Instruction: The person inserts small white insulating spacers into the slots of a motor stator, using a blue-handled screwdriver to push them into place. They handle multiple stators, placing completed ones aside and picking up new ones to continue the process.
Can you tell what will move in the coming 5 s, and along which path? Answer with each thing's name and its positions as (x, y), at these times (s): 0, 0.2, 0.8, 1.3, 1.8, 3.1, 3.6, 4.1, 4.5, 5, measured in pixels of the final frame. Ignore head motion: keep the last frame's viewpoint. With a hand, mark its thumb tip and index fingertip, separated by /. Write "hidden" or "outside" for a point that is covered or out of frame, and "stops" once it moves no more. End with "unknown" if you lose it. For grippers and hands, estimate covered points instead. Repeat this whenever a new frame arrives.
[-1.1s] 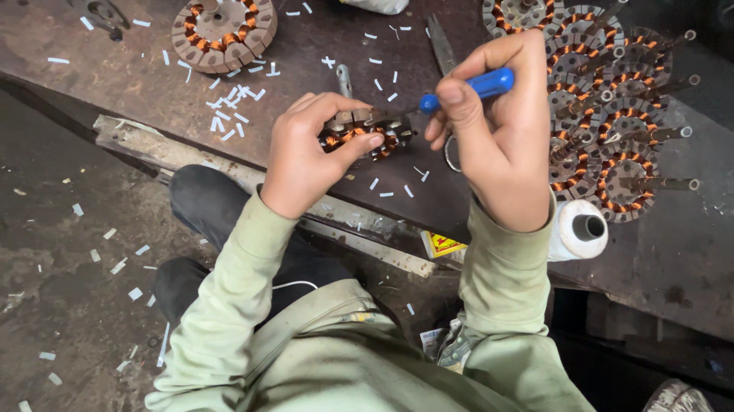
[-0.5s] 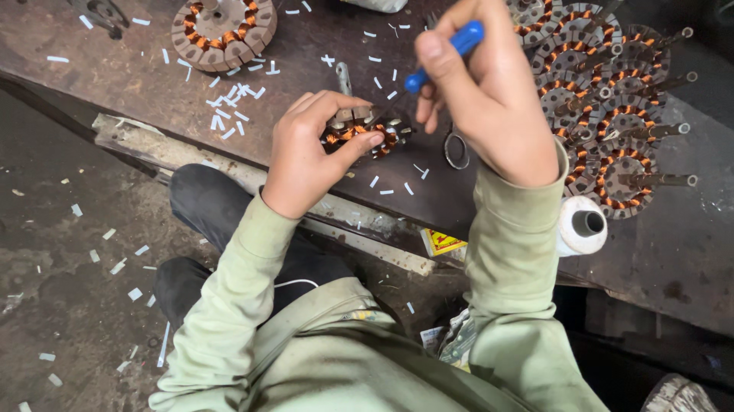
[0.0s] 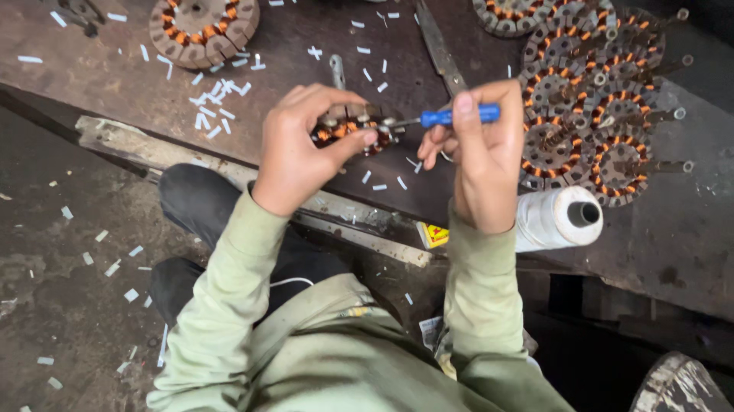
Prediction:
copper-wound motor stator: (353, 128) (347, 129) (344, 132) (340, 130) hidden (306, 10) stops
blue-handled screwdriver: (434, 119) (424, 121) (454, 102) (434, 92) hidden (429, 152) (421, 142) (420, 141) (416, 138) (400, 108)
small white insulating spacer: hidden hidden hidden hidden hidden hidden hidden hidden (364, 130) (382, 143)
left hand: (368, 136)/(355, 108) (368, 139)/(354, 109) (357, 138)/(344, 107) (353, 138)/(338, 108) (307, 136)/(296, 107) outside outside outside (359, 130)/(369, 114) (380, 149)/(384, 135)
right hand: (462, 97)/(461, 101) (465, 98)/(461, 102) (505, 71)/(506, 81) (464, 55)/(470, 65) (245, 150)/(242, 141) (430, 150)/(440, 144) (422, 152)/(432, 150) (418, 151)/(428, 149) (412, 150)/(419, 141) (400, 148)/(398, 140)

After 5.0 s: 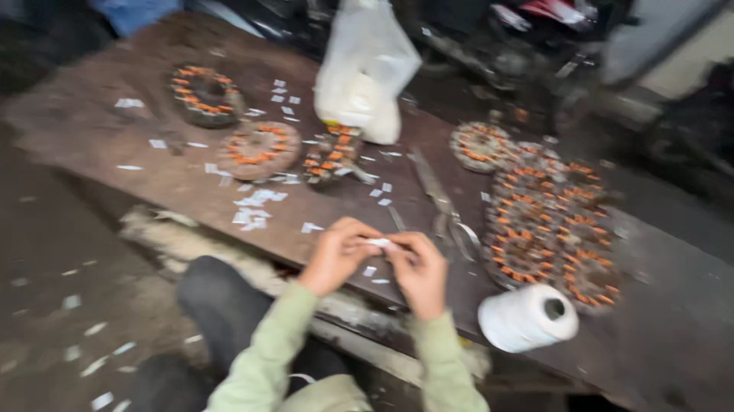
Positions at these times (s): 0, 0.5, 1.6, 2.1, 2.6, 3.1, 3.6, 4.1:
small white insulating spacer: (378, 243) (381, 235) (379, 242) (377, 234) (372, 229) (379, 240) (380, 245) (367, 243)
left hand: (377, 248)/(380, 237) (377, 238)/(382, 230) (374, 244)/(382, 236) (366, 232)/(376, 226) (357, 231)/(359, 221) (363, 243)/(367, 236) (367, 247)/(368, 243) (360, 251)/(360, 237)
right hand: (392, 246)/(391, 241) (388, 241)/(389, 230) (390, 250)/(392, 239) (389, 242)/(391, 228) (340, 228)/(339, 214) (390, 246)/(388, 233) (392, 245)/(386, 235) (376, 244)/(374, 235)

